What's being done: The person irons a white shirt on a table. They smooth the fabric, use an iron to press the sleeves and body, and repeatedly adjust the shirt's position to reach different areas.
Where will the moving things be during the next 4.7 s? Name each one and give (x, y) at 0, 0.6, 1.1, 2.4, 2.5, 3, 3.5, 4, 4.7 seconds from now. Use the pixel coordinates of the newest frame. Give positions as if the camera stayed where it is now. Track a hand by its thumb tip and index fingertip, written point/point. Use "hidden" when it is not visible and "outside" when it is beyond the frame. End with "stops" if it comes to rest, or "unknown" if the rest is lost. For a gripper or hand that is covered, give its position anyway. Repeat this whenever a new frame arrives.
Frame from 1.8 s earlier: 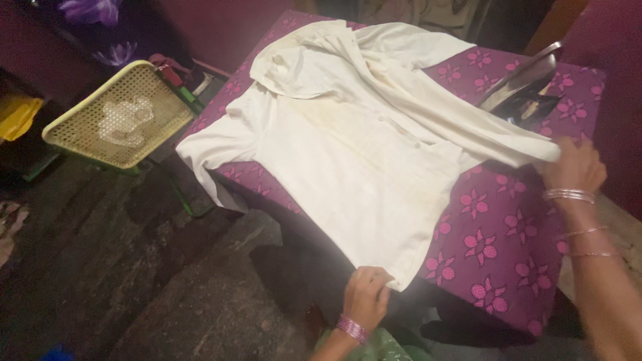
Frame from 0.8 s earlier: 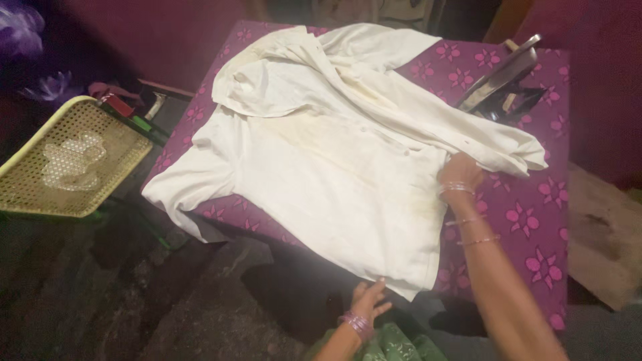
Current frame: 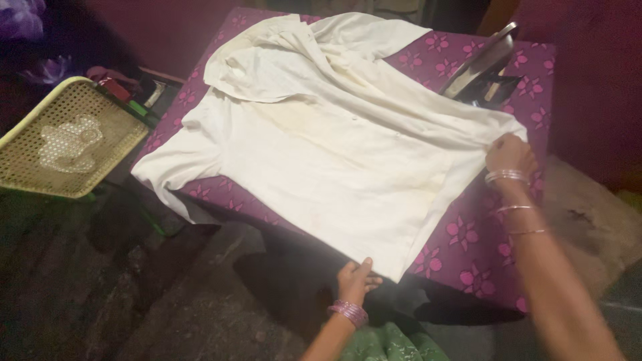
white collared shirt: (326, 135) (323, 143) (322, 143) (319, 155) (315, 154) (321, 141) (332, 129) (326, 126) (332, 130)
black and steel clothes iron: (485, 72) (479, 77) (505, 63) (522, 55) stops
left hand: (367, 260)/(366, 270) (368, 267)/(363, 278) (362, 276)/(361, 287) (358, 284)/(362, 291) (356, 284)/(360, 292) (366, 275)/(370, 279) (393, 264)/(397, 266) (393, 266)/(400, 270) (401, 268)/(407, 277)
right hand: (493, 145)/(500, 145) (485, 109)/(500, 96) (512, 90)/(534, 72) (408, 128)/(425, 110) (400, 134)/(419, 115) (422, 69)/(437, 64) (438, 66)/(442, 41) (445, 132)/(460, 129) (437, 144)/(447, 139)

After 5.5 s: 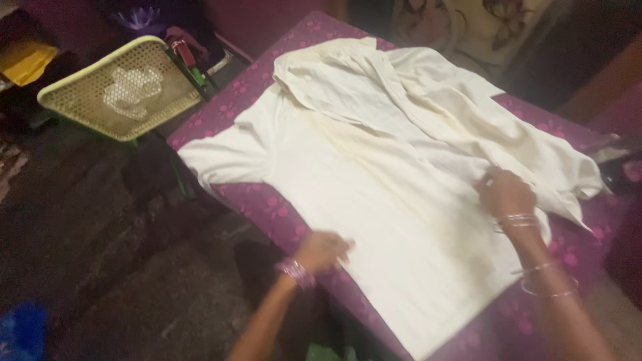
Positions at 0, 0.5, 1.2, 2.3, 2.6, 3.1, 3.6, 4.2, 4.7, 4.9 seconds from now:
white collared shirt: (391, 160) (408, 160) (379, 166) (386, 169) (382, 161) (383, 155) (381, 153) (383, 151) (389, 161) (389, 167)
left hand: (354, 243)/(346, 256) (299, 63)/(298, 65) (297, 48)/(289, 43) (312, 50)/(303, 43) (305, 44)/(299, 45) (285, 64)/(279, 64) (275, 76)/(267, 79) (318, 78)/(322, 72) (359, 103)/(355, 81) (359, 107)/(353, 80)
right hand: (474, 184)/(483, 185) (386, 96)/(388, 96) (356, 36)/(367, 30) (347, 31)/(350, 19) (304, 51)/(315, 54) (327, 54)/(337, 46) (328, 51)/(335, 44) (426, 122)/(429, 127) (536, 223)/(537, 224) (511, 225)/(522, 220)

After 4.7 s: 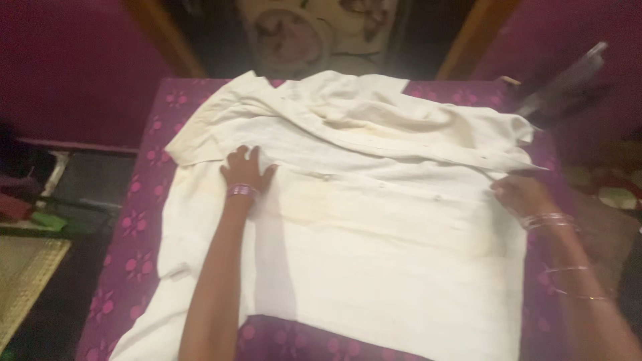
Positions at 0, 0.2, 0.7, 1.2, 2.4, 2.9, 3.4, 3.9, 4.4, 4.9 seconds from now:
white collared shirt: (336, 201) (339, 206) (337, 207) (338, 206) hidden (355, 209) (348, 213) stops
black and steel clothes iron: (557, 92) (557, 92) (557, 92) (557, 92) (547, 83) (553, 124) (492, 253) (429, 285) (420, 299) (430, 308)
left hand: (275, 168)/(256, 147) (278, 171)/(254, 148) (288, 175)/(252, 161) (295, 173)/(263, 164) unknown
right hand: (493, 189)/(491, 188) (481, 206)/(484, 195) (498, 201)/(503, 198) (505, 202)/(509, 193) (554, 93)/(551, 89) (575, 113)/(571, 101) (495, 247)/(488, 233) (414, 288)/(419, 268) (402, 300)/(402, 277) (414, 303)/(420, 281)

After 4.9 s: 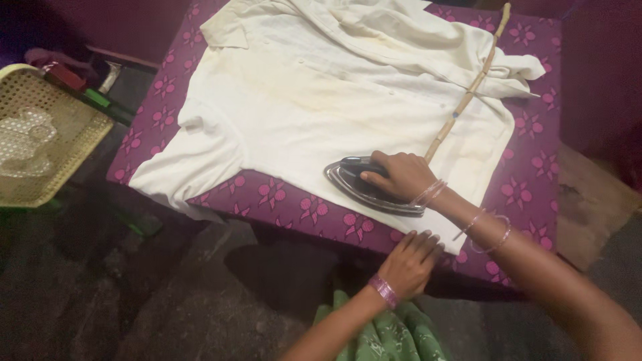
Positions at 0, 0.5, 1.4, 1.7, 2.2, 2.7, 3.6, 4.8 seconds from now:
white collared shirt: (331, 100) (331, 100) (338, 108) (335, 113) (337, 115) (335, 116) (341, 109) (337, 115)
black and steel clothes iron: (376, 186) (409, 208) (388, 176) (388, 176) (424, 201) (423, 182) (436, 148) (477, 164)
left hand: (425, 271)/(439, 247) (419, 269)/(424, 250) (443, 260)/(439, 250) (441, 262)/(441, 256) (440, 267)/(441, 259) (439, 269)/(438, 259) (457, 256)/(442, 256) (445, 267)/(443, 263)
right hand: (362, 176)/(376, 166) (398, 197)/(408, 186) (374, 160)/(388, 154) (373, 159)/(388, 152) (410, 182)/(424, 177) (409, 160)/(425, 156) (427, 124)/(444, 125) (470, 133)/(476, 141)

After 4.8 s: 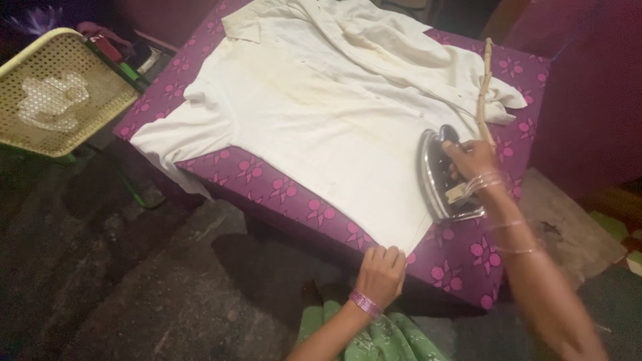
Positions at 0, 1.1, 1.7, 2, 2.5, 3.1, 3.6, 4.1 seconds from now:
white collared shirt: (321, 110) (311, 92) (315, 92) (324, 100) (320, 97) (308, 83) (327, 94) (320, 100)
black and steel clothes iron: (448, 175) (344, 122) (345, 139) (349, 135) (346, 114) (372, 153) (497, 108) (508, 85)
left hand: (403, 267)/(401, 262) (386, 284)/(397, 268) (328, 87)/(332, 79) (335, 78)/(332, 73) (328, 71)/(325, 65) (324, 161)/(324, 153) (449, 178)/(446, 178) (456, 148)/(451, 150)
right hand: (445, 145)/(451, 154) (337, 94)/(350, 104) (343, 118)/(357, 129) (348, 115)/(361, 126) (345, 91)/(356, 101) (378, 134)/(384, 142) (515, 89)/(517, 92) (526, 58)/(526, 61)

